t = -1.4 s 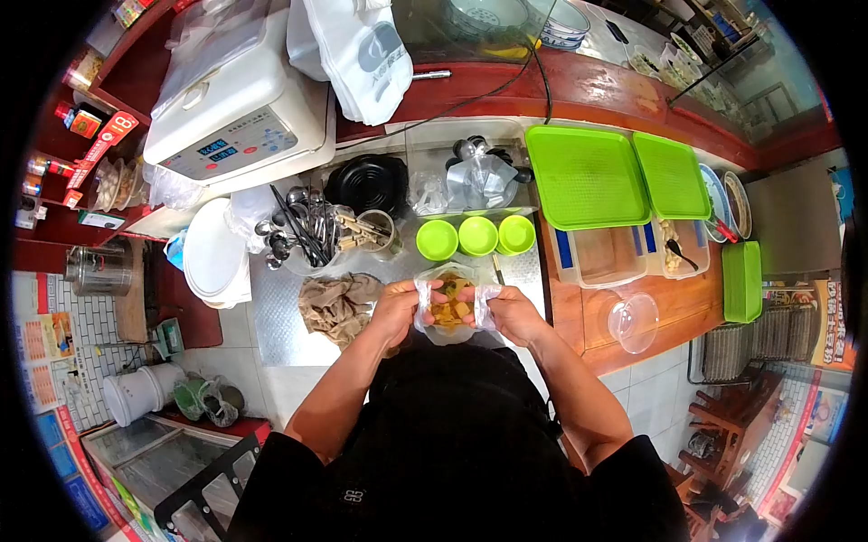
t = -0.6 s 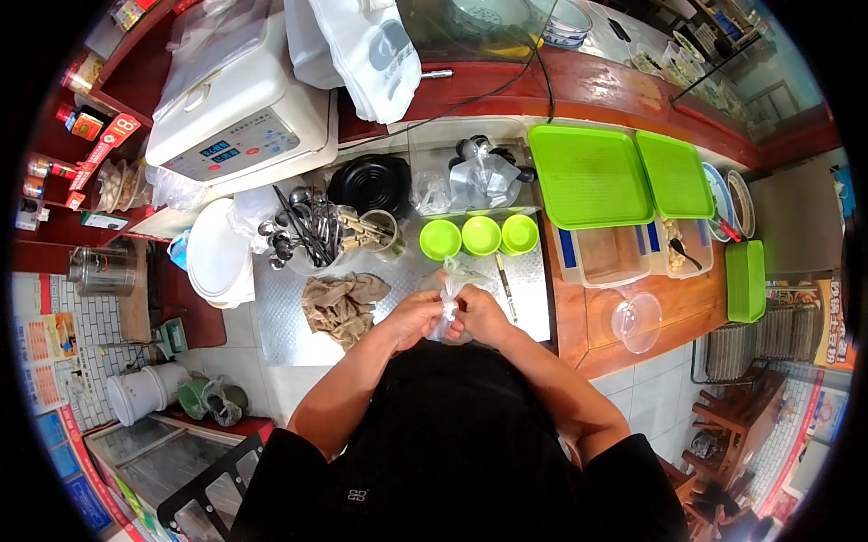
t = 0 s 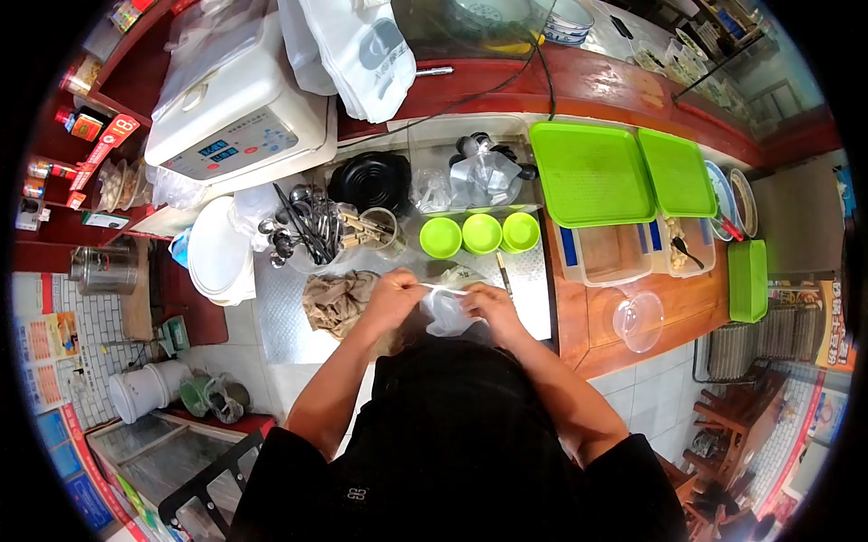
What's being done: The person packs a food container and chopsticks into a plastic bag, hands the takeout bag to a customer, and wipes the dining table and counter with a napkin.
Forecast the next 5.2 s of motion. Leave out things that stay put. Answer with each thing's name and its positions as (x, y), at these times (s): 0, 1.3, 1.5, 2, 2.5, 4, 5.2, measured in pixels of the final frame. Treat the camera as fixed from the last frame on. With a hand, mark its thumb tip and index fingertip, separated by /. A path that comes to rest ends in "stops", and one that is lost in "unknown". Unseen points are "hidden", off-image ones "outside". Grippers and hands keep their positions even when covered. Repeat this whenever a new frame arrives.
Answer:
white plastic takeout bag with food container: (449, 309) (480, 300) (480, 303) (484, 308) (511, 335) (670, 522) (725, 499)
wrapped disposable chopsticks: (505, 276) (522, 289) (531, 303) (495, 324) (520, 337) (696, 528) (743, 506)
left hand: (423, 286)/(414, 293) (453, 299)/(450, 292) (454, 293)/(451, 285) (454, 302)/(452, 296) (476, 343)/(483, 311) (648, 459)/(657, 452) (660, 391)/(654, 388)
right hand: (470, 298)/(462, 298) (520, 323)/(522, 315) (529, 332)/(528, 330) (492, 342)/(495, 337) (492, 360)/(494, 325) (671, 527)/(672, 520) (728, 508)/(728, 504)

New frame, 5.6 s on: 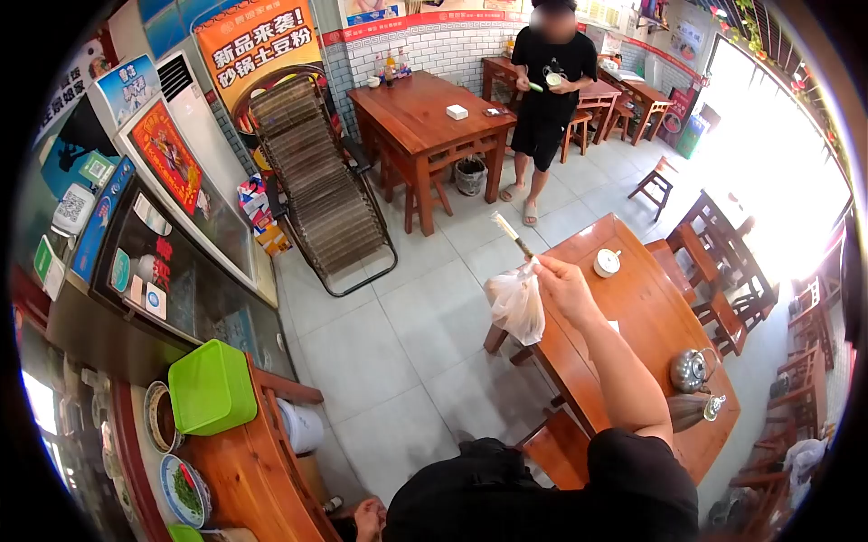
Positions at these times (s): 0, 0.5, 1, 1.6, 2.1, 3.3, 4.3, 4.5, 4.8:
white plastic takeout bag with food container: (517, 305) (540, 296) (561, 298) (564, 296) (564, 288) (559, 284) (550, 288) stops
wrapped disposable chopsticks: (515, 238) (547, 227) (573, 234) (576, 235) (575, 228) (576, 239) (582, 273) stops
right hand: (539, 269)/(531, 265) (564, 254)/(555, 252) (585, 261)/(578, 258) (589, 256)/(581, 255) (587, 245)/(581, 246) (584, 259)/(576, 259) (594, 249)/(591, 240) (508, 343)/(517, 358) (519, 454)/(525, 451)

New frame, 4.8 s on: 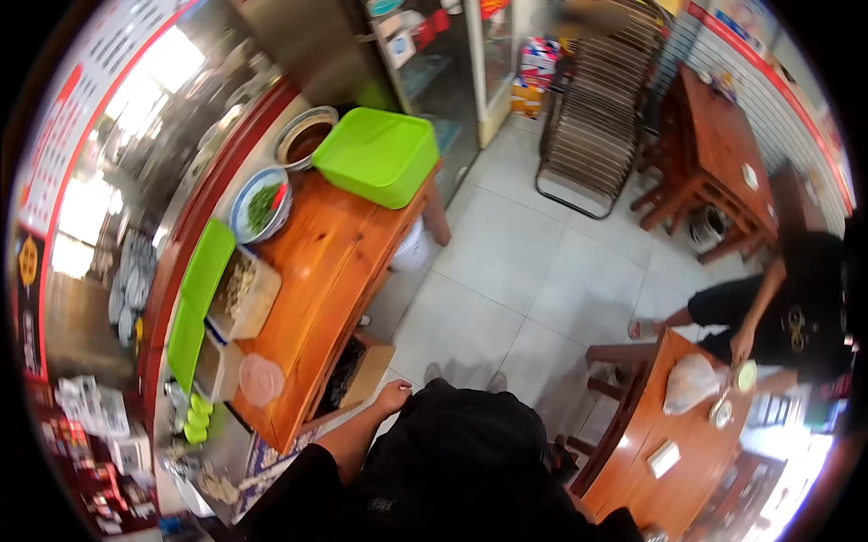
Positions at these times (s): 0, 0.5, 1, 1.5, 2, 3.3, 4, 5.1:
white paper napkin: hidden hidden hidden hidden hidden (698, 467) (452, 358) (305, 215)
left hand: (410, 389)/(410, 386) (393, 406)/(390, 413) (378, 364)/(374, 365) (435, 336)/(434, 341) unknown
right hand: (535, 452)/(539, 455) (544, 409)/(541, 408) (506, 474)/(503, 474) (547, 499)/(555, 499) unknown

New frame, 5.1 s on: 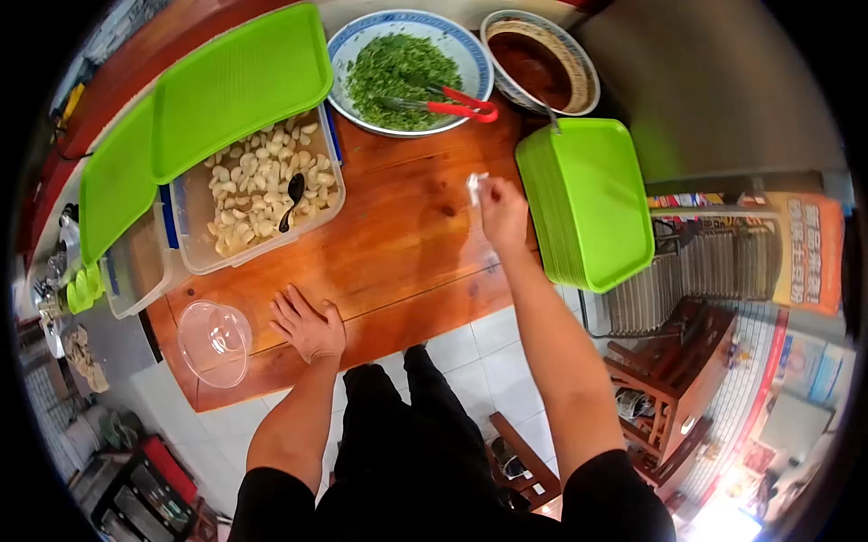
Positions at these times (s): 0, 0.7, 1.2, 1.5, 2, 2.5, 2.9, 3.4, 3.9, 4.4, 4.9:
white paper napkin: (476, 188) (431, 170) (425, 197) (442, 173) (394, 209) (383, 225) (385, 206) (361, 247) (350, 233) (434, 272) (433, 313)
right hand: (483, 189)/(484, 183) (443, 172)/(432, 166) (437, 202)/(428, 193) (450, 173)/(445, 165) (409, 210)/(402, 200) (408, 221)/(397, 216) (411, 208)/(407, 212) (374, 256)/(369, 246) (361, 235)/(353, 230) (438, 274)/(434, 269) (433, 313)/(430, 311)

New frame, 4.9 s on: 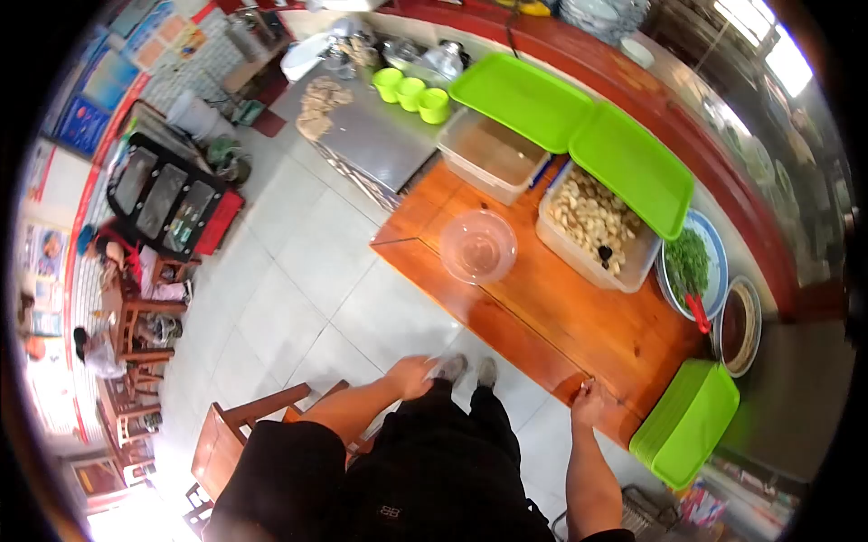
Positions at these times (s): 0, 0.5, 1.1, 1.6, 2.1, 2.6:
white paper napkin: (586, 388) (586, 389) (426, 353) (340, 292) (298, 188) (283, 180)
left hand: (431, 382)/(437, 360) (405, 439)/(403, 436) (350, 435)/(350, 428) (332, 431)/(334, 429) (303, 368)/(305, 370) (273, 329)/(276, 331)
right hand: (586, 388)/(587, 385) (586, 390)/(588, 388) (428, 350)/(427, 349) (339, 291)/(339, 289) (298, 188)/(298, 187) (282, 180)/(282, 178)

